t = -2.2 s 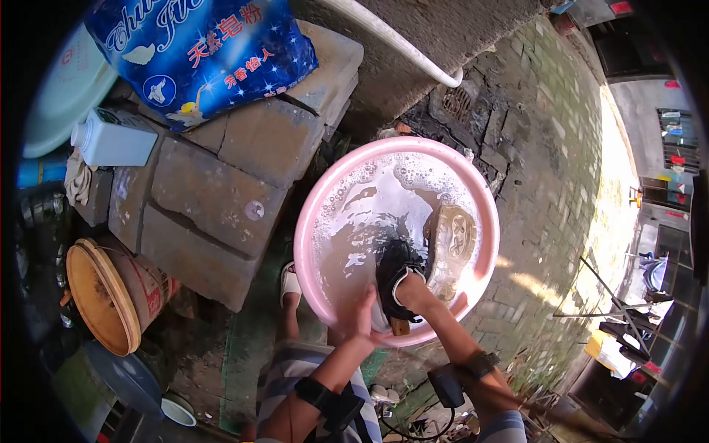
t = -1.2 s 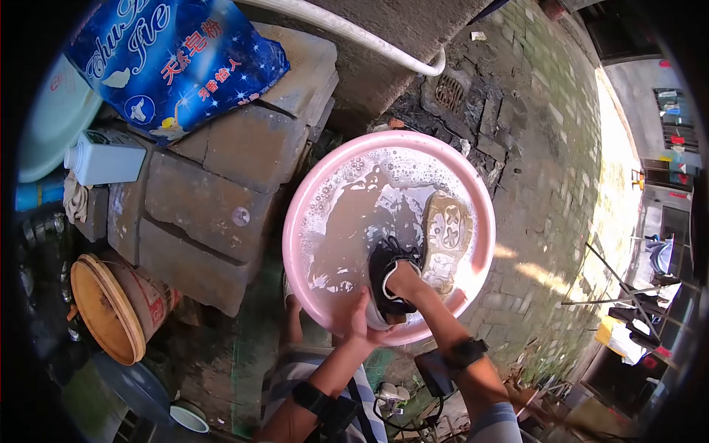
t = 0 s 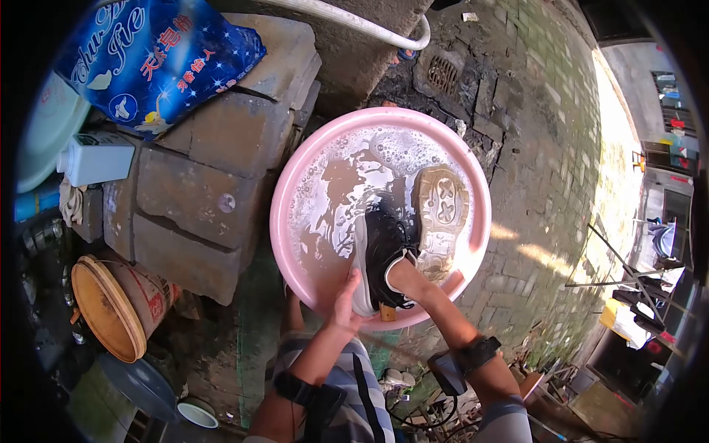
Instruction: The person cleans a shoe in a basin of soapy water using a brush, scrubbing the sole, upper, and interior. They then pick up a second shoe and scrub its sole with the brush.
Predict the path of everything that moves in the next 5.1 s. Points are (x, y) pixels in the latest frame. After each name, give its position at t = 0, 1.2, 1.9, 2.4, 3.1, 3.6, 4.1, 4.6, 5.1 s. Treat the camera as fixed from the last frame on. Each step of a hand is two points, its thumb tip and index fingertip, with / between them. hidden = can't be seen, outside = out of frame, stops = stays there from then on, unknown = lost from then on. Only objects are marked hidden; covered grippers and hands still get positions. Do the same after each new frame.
black sneaker with white sole: (382, 253) (374, 231) (363, 229) (361, 223) (369, 212) (373, 215) (376, 215) (377, 218) (376, 224)
wooden brush with green bristles: (387, 312) hidden (388, 283) (394, 293) (400, 288) (410, 292) (405, 298) (394, 277) (400, 290)
left hand: (355, 269)/(365, 268) (348, 258)/(369, 257) (350, 254)/(354, 248) (339, 250)/(360, 246) (343, 240)/(364, 238) (347, 242)/(369, 239) (341, 236)/(359, 234) (348, 249)/(371, 246) (345, 248)/(362, 245)
right hand: (379, 272)/(367, 259) (421, 299)/(424, 287) (375, 285)/(378, 279) (384, 302)/(399, 285) (396, 310)/(404, 284) (405, 311)/(411, 284) (410, 325)/(410, 299) (383, 272)/(386, 257) (395, 313)/(398, 286)

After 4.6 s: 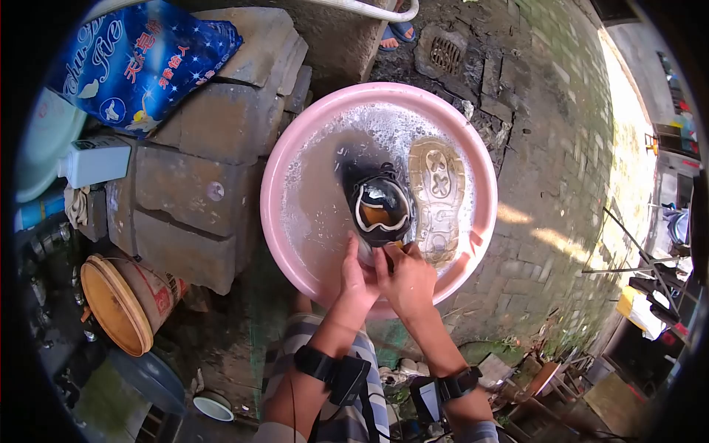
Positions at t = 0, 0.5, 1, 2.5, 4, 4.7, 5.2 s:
black sneaker with white sole: (374, 200) (374, 206) (367, 209) (377, 200) (356, 249) (357, 233) (359, 221)
wooden brush with green bristles: (391, 261) (397, 275) (385, 276) (406, 277) (384, 265) (384, 250) (396, 254)
left hand: (344, 234)/(369, 230) (342, 233)/(361, 230) (345, 237)/(369, 236) (357, 237)/(364, 226) (360, 232)/(356, 229) (322, 237)/(333, 194) (339, 211)/(333, 214)
right hand: (378, 256)/(382, 241) (392, 300)/(395, 272) (374, 291)/(382, 265) (431, 325)/(424, 305) (391, 291)/(392, 267) (376, 257)/(380, 240) (400, 238)/(388, 249)

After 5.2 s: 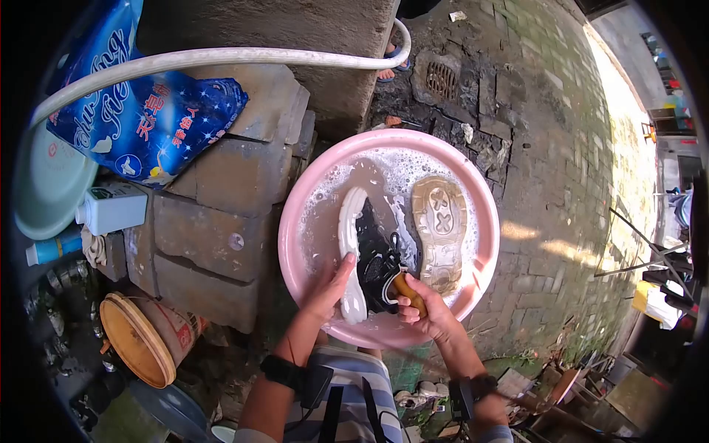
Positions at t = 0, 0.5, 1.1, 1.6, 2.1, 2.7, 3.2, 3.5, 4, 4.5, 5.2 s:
black sneaker with white sole: (371, 261) (368, 275) (359, 282) (364, 281) stops
wooden brush with green bristles: (407, 289) (395, 289) (378, 296) (380, 293) hidden hidden (372, 285) (373, 285) (373, 286) (373, 286) hidden
left hand: (352, 254)/(346, 254) (349, 269)/(371, 269) (334, 273)/(359, 268) (333, 274)/(354, 271) (342, 276)/(364, 273) (340, 275)/(364, 273) (338, 274)/(361, 273) (336, 273)/(356, 269) (336, 272)/(356, 272) (335, 274)/(358, 271) (341, 274)/(349, 268)
right hand: (409, 275)/(399, 285) (389, 289)/(388, 286) (384, 307)/(376, 284) (375, 299)/(376, 283) (372, 284)/(379, 283) (368, 282)/(375, 281) (368, 289)/(367, 276) (371, 283)/(377, 279) (371, 285)/(375, 284) (373, 291)/(369, 287) (382, 283)/(384, 283)

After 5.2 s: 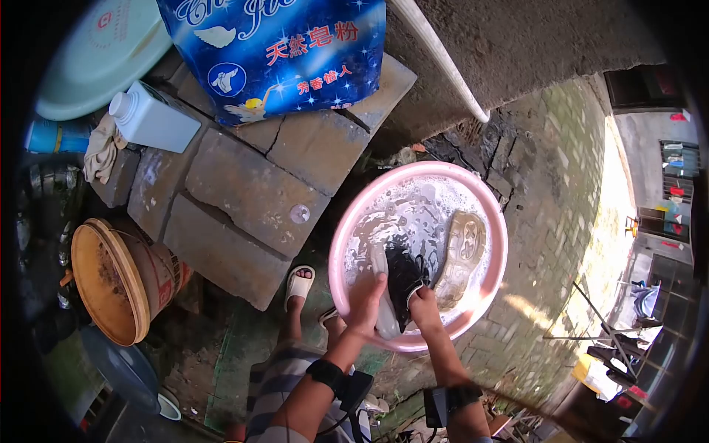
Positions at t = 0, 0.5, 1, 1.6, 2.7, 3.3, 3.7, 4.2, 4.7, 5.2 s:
black sneaker with white sole: (399, 285) (402, 286) (398, 286) (394, 281) (390, 280) (383, 273) (386, 277) (386, 278) (386, 279) (391, 282)
left hand: (381, 273)/(378, 270) (385, 274)/(381, 273) (377, 272)/(387, 275) (373, 273)/(378, 273) (371, 275)/(370, 274) (365, 273)/(379, 275) (359, 274)/(371, 274) unknown
right hand: (407, 289)/(404, 290) (415, 298)/(407, 302) (408, 283)/(401, 282) (400, 284)/(399, 280) (425, 305)/(415, 287) (404, 297)/(402, 278) (423, 311)/(410, 288) (403, 297)/(400, 275) (422, 306)/(408, 284) (416, 293)/(409, 273)

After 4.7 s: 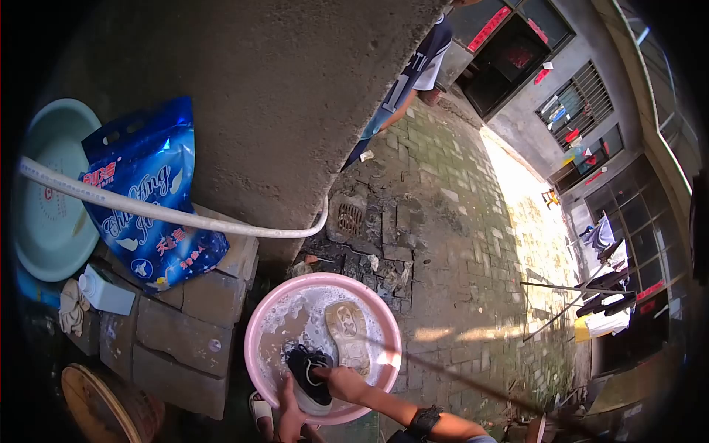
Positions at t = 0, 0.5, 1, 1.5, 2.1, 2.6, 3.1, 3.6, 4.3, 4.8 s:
wooden brush with green bristles: (320, 372) hidden hidden hidden hidden (335, 377) (330, 377) (325, 376) (323, 375) hidden
right hand: (329, 381)/(312, 370) (323, 374)/(311, 362) (328, 376)/(314, 365) (324, 375)/(311, 361) (322, 380)/(314, 366) (354, 386)/(330, 373) (323, 371)/(315, 360) (342, 386)/(320, 372) (337, 382)/(314, 367) (325, 374)/(314, 361)

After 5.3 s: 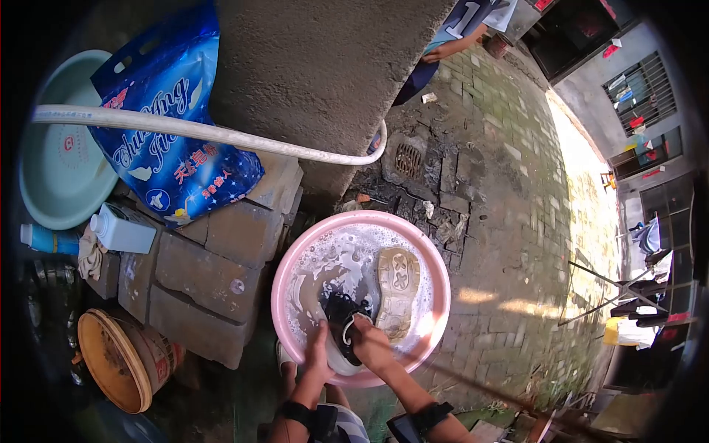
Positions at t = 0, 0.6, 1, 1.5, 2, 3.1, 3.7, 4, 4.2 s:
right hand: (355, 331)/(352, 317) (349, 327)/(347, 311) (337, 324)/(338, 314) (330, 323)/(333, 314) (336, 329)/(336, 318) (333, 323)/(337, 318) stops

